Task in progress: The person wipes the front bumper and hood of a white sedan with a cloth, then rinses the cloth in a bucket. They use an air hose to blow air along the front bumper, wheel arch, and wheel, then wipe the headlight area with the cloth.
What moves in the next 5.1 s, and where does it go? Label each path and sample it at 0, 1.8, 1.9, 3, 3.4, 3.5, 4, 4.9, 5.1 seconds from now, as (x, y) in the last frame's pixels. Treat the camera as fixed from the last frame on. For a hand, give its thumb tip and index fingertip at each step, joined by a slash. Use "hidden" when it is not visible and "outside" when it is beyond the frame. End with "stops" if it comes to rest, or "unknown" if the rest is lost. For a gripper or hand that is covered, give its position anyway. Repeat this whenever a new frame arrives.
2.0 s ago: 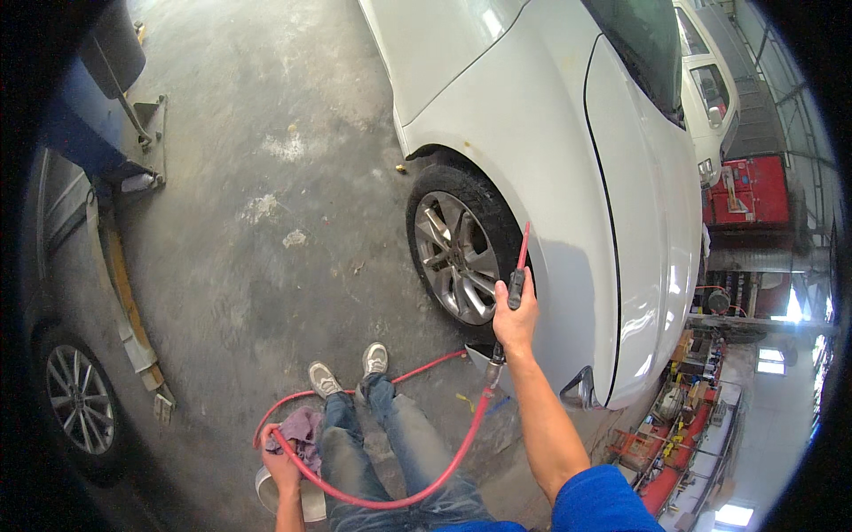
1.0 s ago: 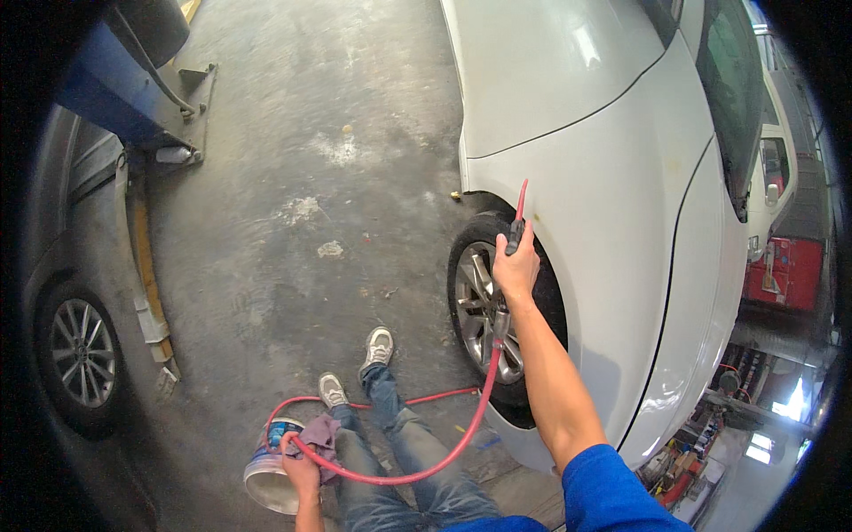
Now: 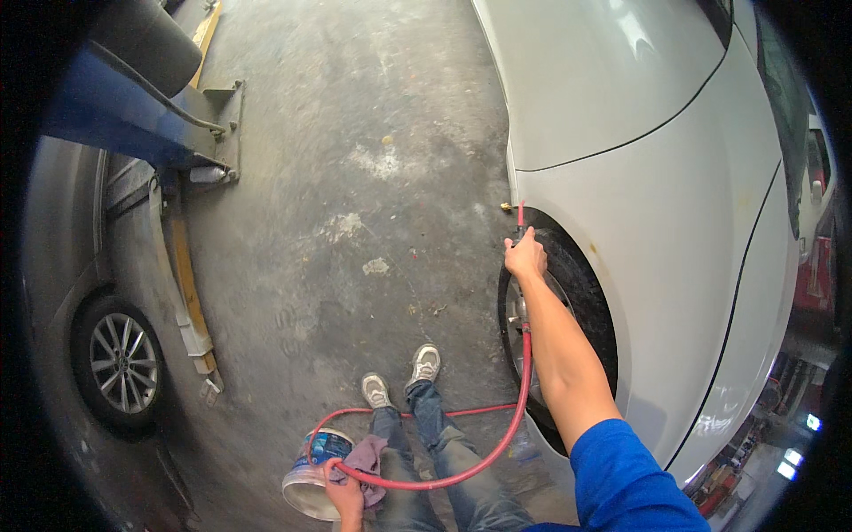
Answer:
left hand: (353, 471)/(341, 463) (326, 477)/(334, 473) (315, 472)/(322, 468) outside outside outside outside (364, 494)/(357, 485) (553, 502)/(552, 486)
right hand: (505, 241)/(531, 229) (721, 254)/(731, 245) (713, 276)/(724, 265) outside outside outside (578, 522)/(600, 510) outside outside

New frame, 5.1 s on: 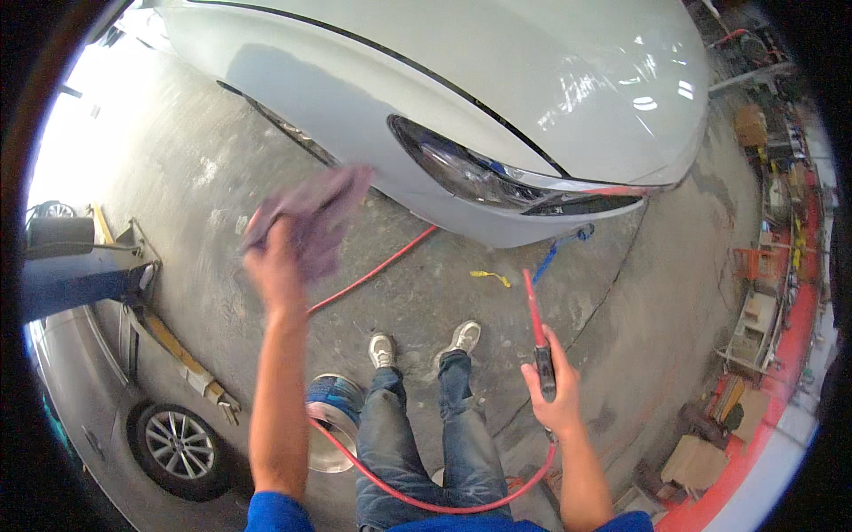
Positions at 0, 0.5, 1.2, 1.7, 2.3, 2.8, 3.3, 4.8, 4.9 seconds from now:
left hand: (284, 223)/(277, 210) (497, 219)/(514, 191) (451, 211)/(461, 178) (459, 208)/(478, 182) (436, 196)/(448, 173) (471, 204)/(479, 188) (433, 198)/(443, 176) (423, 175)/(395, 130) (412, 163)/(382, 119)
right hand: (526, 367)/(547, 326) (567, 348)/(581, 309) (535, 351)/(543, 312) (524, 353)/(531, 314) (542, 344)/(551, 305) (511, 345)/(519, 299) (521, 321)/(533, 270) (530, 371)/(545, 326) (524, 373)/(536, 326)

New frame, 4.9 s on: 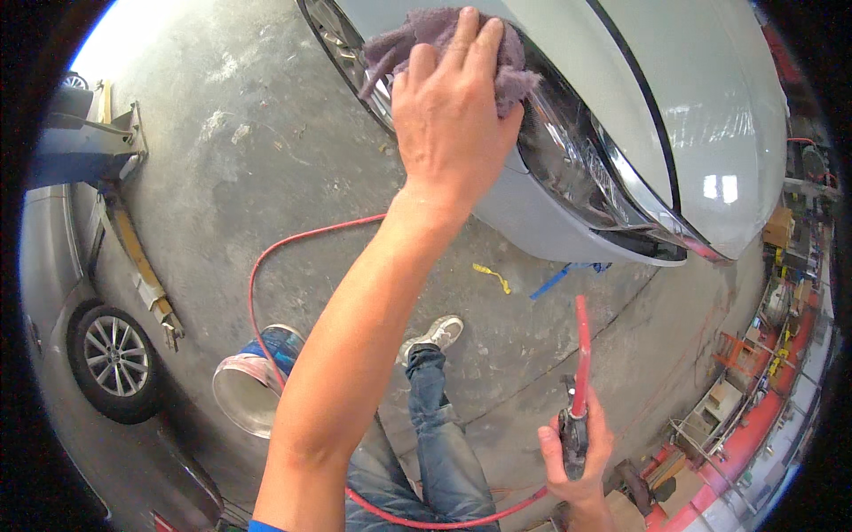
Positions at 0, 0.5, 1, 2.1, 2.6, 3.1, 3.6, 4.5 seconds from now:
left hand: (504, 109)/(498, 28) (465, 320)/(474, 288) (394, 461)/(394, 436) (360, 489)/(373, 445) (365, 479)/(366, 432) (381, 487)/(392, 443) (395, 473)/(414, 437) (429, 370)/(443, 350)
right hand: (539, 433)/(574, 381) (555, 361)/(590, 305) (478, 252)/(536, 180) (385, 192)/(479, 151) (486, 279)/(562, 248) (520, 339)/(570, 282) (451, 321)/(517, 268) (445, 229)/(492, 198)

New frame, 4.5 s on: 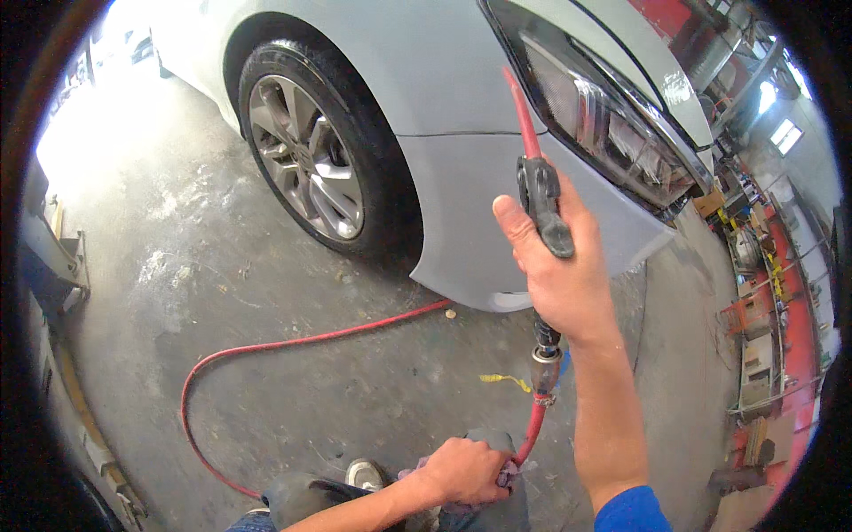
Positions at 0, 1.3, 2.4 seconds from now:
left hand: (504, 495)/(506, 466) outside/(471, 531) outside
right hand: (494, 208)/(522, 173) (611, 325)/(607, 306) (498, 362)/(510, 322)

